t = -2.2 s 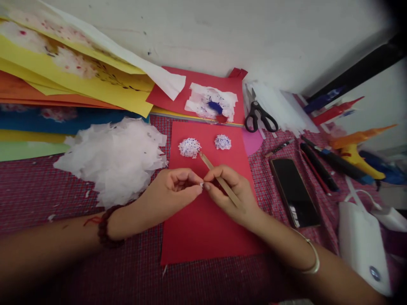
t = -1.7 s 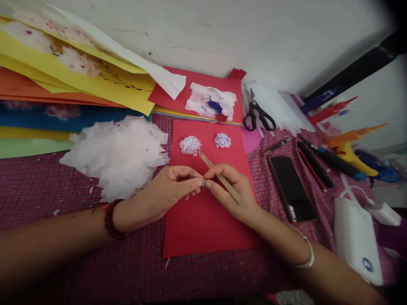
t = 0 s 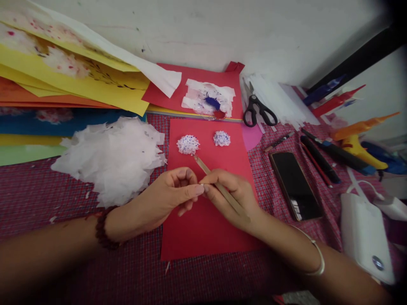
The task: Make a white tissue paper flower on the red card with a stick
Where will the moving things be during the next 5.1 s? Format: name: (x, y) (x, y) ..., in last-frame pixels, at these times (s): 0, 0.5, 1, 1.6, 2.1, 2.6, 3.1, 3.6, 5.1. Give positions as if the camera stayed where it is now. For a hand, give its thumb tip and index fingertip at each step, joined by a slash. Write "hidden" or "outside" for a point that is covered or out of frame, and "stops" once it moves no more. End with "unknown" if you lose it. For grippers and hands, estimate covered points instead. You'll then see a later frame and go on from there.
pointed wooden stick: (221, 188) (223, 190) (227, 197) (223, 190) (220, 191) (220, 190) (220, 190) (220, 188) (222, 191)
left hand: (207, 187)/(194, 191) (200, 191)/(195, 198) (197, 188)/(201, 192) (201, 180)/(188, 196) (198, 184)/(194, 202) (197, 186)/(196, 198) (198, 172)/(201, 189) (199, 185)/(191, 192) (208, 191)/(204, 209)
right hand: (205, 186)/(203, 193) (202, 190)/(204, 197) (208, 194)/(198, 198) (205, 185)/(201, 185) (205, 183)/(205, 188) (209, 183)/(206, 190) (204, 184)/(204, 190) (203, 190)/(204, 190) (207, 202)/(206, 195)

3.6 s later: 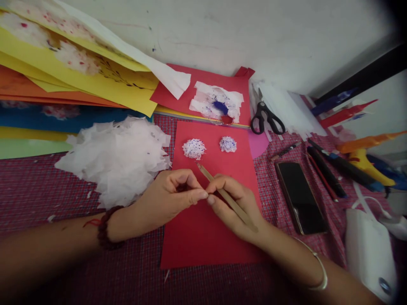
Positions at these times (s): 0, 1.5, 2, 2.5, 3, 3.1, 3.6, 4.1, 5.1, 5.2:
pointed wooden stick: (227, 197) (230, 201) (232, 204) (230, 212) (234, 206) (234, 204) (232, 203) (230, 205) (233, 198) (230, 198)
left hand: (205, 192)/(196, 199) (215, 201)/(209, 218) (220, 205)/(221, 238) (214, 215)/(204, 219) (221, 202)/(215, 241) (219, 199)/(213, 238) (224, 204)/(203, 226) (219, 206)/(196, 226) (200, 187)/(196, 194) (199, 185)/(198, 190)
right hand: (209, 198)/(210, 198) (213, 212)/(213, 205) (214, 208)/(214, 206) (218, 219)/(215, 220) (217, 210)/(212, 205) (216, 210)/(211, 203) (213, 209)/(211, 205) (211, 209)/(209, 207) (219, 187)/(213, 188) (215, 191)/(210, 192)

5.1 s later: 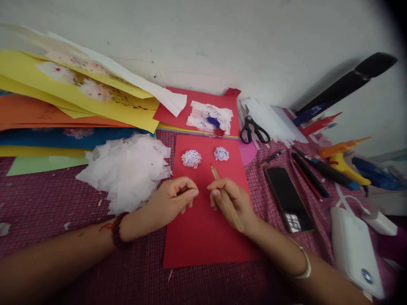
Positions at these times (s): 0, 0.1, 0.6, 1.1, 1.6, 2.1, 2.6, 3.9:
pointed wooden stick: (226, 199) (223, 200) (219, 194) (219, 195) (220, 195) (220, 195) (221, 187) (239, 168)
left hand: (198, 191)/(195, 198) (197, 190)/(196, 195) (196, 196)/(202, 198) (198, 199)/(197, 200) (201, 205)/(196, 204) (201, 202)/(199, 205) (200, 200)/(206, 206) (199, 211)/(181, 211)
right hand: (213, 191)/(209, 192) (210, 194)/(207, 196) (203, 198)/(204, 195) (202, 197)/(208, 197) (201, 198)/(210, 199) (202, 198)/(209, 199) (214, 187)/(207, 188) (241, 160)/(237, 168)

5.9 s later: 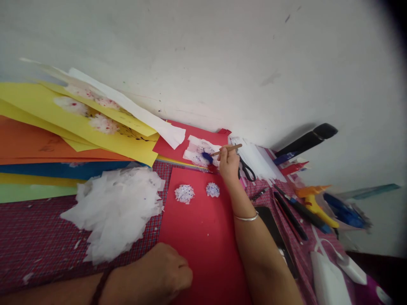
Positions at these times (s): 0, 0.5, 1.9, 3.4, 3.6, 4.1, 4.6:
pointed wooden stick: (226, 150) (226, 150) (243, 198) (202, 169) (201, 169) (202, 169) (224, 166)
left hand: (180, 280)/(177, 289) (179, 278)/(176, 289) (195, 299)/(177, 293) (182, 293)/(179, 294) (184, 291)/(180, 292) (183, 293)/(179, 293) (194, 302)/(181, 290)
right hand: (224, 148)/(220, 150) (224, 148)/(221, 150) (238, 194)/(233, 197) (197, 168)/(194, 173) (196, 169)/(193, 173) (197, 168)/(194, 172) (222, 161)/(218, 167)

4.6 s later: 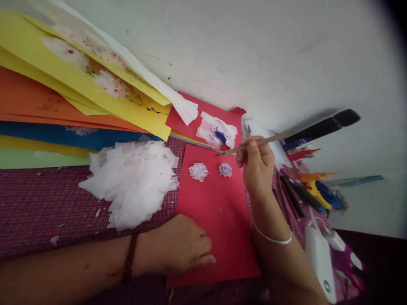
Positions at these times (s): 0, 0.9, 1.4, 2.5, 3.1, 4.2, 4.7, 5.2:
pointed wooden stick: (251, 145) (242, 128) (255, 167) (239, 182) (238, 181) stops
right hand: (251, 139)/(243, 146) (240, 124)/(236, 128) (257, 161)/(252, 164) (235, 178)/(230, 179) (236, 176)/(231, 179) (230, 177)/(226, 178) (236, 176)/(231, 178) (230, 178)/(226, 179)

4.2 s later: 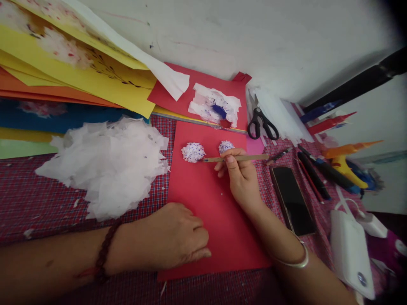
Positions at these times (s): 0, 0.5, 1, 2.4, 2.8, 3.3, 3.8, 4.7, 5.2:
pointed wooden stick: (235, 158) (240, 158) (235, 159) (239, 159) (235, 160) (233, 159) (239, 158) (229, 165) (235, 163)
right hand: (228, 155)/(223, 157) (237, 153)/(230, 157) (228, 155)/(224, 157) (233, 156)/(228, 158) (227, 157)/(223, 159) (224, 156)/(220, 158) (232, 156)/(228, 156) (220, 162)/(215, 162) (230, 159)/(226, 161)

